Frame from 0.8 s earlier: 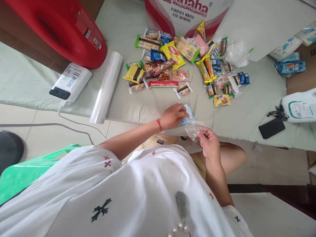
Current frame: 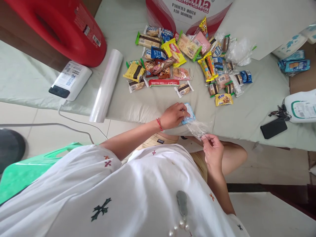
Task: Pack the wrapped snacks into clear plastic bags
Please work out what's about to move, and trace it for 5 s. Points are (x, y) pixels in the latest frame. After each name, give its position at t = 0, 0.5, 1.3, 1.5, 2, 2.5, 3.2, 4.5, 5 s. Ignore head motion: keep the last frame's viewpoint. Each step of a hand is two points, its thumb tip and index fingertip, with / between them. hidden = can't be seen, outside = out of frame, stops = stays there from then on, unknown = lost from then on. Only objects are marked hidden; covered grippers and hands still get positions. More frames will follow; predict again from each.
light blue snack packet: (189, 114) (188, 114) (187, 115) (187, 115) (186, 117) (189, 118) (193, 125) outside (298, 61)
clear plastic wrap piece: (197, 129) (196, 129) (190, 121) (187, 115) (186, 115) (188, 117) (193, 123) outside hidden
left hand: (185, 115)/(190, 117) (185, 115)/(190, 117) (183, 120)/(188, 123) (182, 118)/(188, 109) (183, 110)/(183, 109) (188, 106)/(183, 108) (195, 108)/(191, 117) (165, 106)/(162, 111) (139, 88)/(144, 87)

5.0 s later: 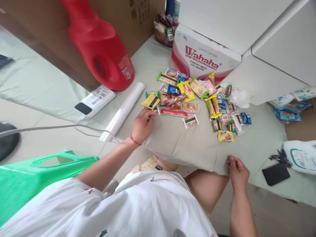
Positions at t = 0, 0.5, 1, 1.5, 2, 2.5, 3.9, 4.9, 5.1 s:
clear plastic wrap sheet: hidden hidden hidden (238, 112) (198, 138) (192, 135) (195, 144) (197, 147) (197, 146)
long reddish-brown snack packet: (175, 100) (174, 105) (179, 115) stops
crumpled clear plastic piece: hidden hidden hidden (250, 111) (212, 147) hidden hidden hidden hidden
left hand: (153, 117)/(156, 116) (173, 109)/(173, 103) (166, 140)/(168, 139) (176, 139)/(177, 140) (196, 136)/(192, 136) (192, 133)/(186, 133) (187, 136)/(182, 135) (195, 141)/(190, 141) (193, 135)/(188, 138)
right hand: (231, 156)/(229, 156) (229, 158)/(227, 157) (248, 100)/(249, 102) (252, 117)/(251, 121) (220, 149)/(219, 151) unknown

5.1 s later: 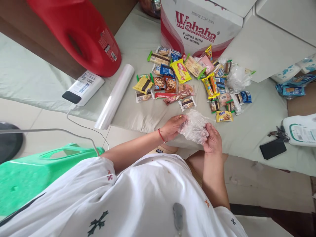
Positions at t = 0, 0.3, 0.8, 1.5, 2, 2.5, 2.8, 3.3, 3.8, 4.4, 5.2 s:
clear plastic wrap sheet: (195, 127) (201, 127) (210, 130) (208, 133) (211, 133) (198, 131) (184, 135) (205, 132) (216, 138) (201, 127) (206, 127)
left hand: (190, 116)/(185, 121) (189, 116)/(182, 125) (197, 123)/(189, 123) (199, 119)/(191, 119) (188, 107)/(182, 111) (187, 110)/(182, 114) (191, 110)/(187, 102) (203, 111)/(193, 112) (216, 130)/(205, 129) (177, 110)/(174, 111) (198, 139)/(203, 139)
right hand: (208, 124)/(206, 127) (217, 125)/(215, 127) (228, 131)/(223, 135) (228, 142)/(226, 146) (245, 148)/(239, 150) (207, 133)/(207, 123) (199, 131)/(193, 127) (208, 130)/(200, 127) (218, 139)/(212, 136) (206, 150)/(203, 147) (185, 123)/(187, 112)

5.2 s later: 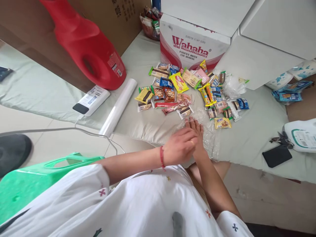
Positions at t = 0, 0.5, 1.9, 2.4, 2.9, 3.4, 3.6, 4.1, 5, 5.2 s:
clear plastic wrap sheet: (203, 134) (202, 134) (201, 126) (217, 130) (207, 136) (206, 134) (206, 135) (200, 136) (196, 143) (199, 145)
yellow and orange snack bars: (207, 95) (207, 95) (207, 95) (207, 95) (207, 95) (207, 95) (207, 95) (205, 91) (193, 135) (196, 131)
left hand: (195, 145)/(200, 145) (191, 127)/(192, 121) (195, 111)/(191, 113) (196, 106)/(196, 109) (189, 104)/(187, 95) (193, 121)/(193, 122) (189, 130)/(187, 129) (179, 142)/(183, 134) (174, 138)/(184, 129) (175, 136)/(182, 129)
right hand: (184, 130)/(185, 119) (190, 131)/(192, 121) (205, 138)/(201, 135) (197, 150)/(192, 148) (182, 152)/(181, 153) (182, 153)/(178, 152) (182, 157)/(178, 155) (202, 99)/(211, 95) (194, 141)/(194, 129) (203, 123)/(203, 112)

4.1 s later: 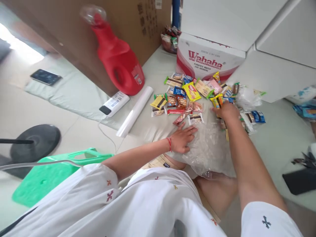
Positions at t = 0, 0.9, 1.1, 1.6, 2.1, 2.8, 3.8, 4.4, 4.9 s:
clear plastic wrap sheet: (210, 146) (205, 153) (208, 156) (210, 148) (205, 153) (203, 137) (215, 140) (206, 133) (201, 133)
yellow and orange snack bars: (217, 101) (202, 144) (207, 142) (207, 142) (207, 142) (205, 138) (208, 138) (206, 133) (203, 133)
left hand: (188, 150)/(192, 143) (183, 145)/(193, 138) (184, 143)/(192, 137) (199, 125)/(202, 121) (176, 167)/(188, 157) (184, 135)/(185, 129) (201, 138)/(206, 137) (202, 139)/(204, 140) (193, 130)/(199, 127)
right hand: (214, 109)/(224, 106) (203, 151)/(204, 138) (214, 133)/(215, 122) (220, 125)/(218, 123) (219, 167)/(221, 155) (218, 132)/(218, 128) (232, 144)/(235, 143) (208, 134)/(205, 133) (191, 143)/(197, 132)

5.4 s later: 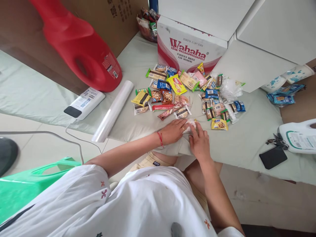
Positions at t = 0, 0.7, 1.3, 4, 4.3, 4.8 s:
clear plastic wrap sheet: (190, 126) (182, 130) (181, 132) (285, 95) stops
yellow and orange snack bars: (191, 126) (182, 130) (180, 132) (285, 95) stops
crumpled clear plastic piece: hidden hidden hidden hidden (218, 115) (211, 122)
wad of clear plastic: (230, 88) (230, 88) (230, 88) hidden (204, 88) (193, 93)
left hand: (183, 134)/(190, 125) (192, 119)/(191, 115) (187, 115)/(189, 111) (207, 127)/(210, 125) (206, 113)/(208, 122) (210, 126)/(203, 126)
right hand: (192, 136)/(190, 124) (185, 132)/(182, 132) (184, 134)/(182, 138) unknown

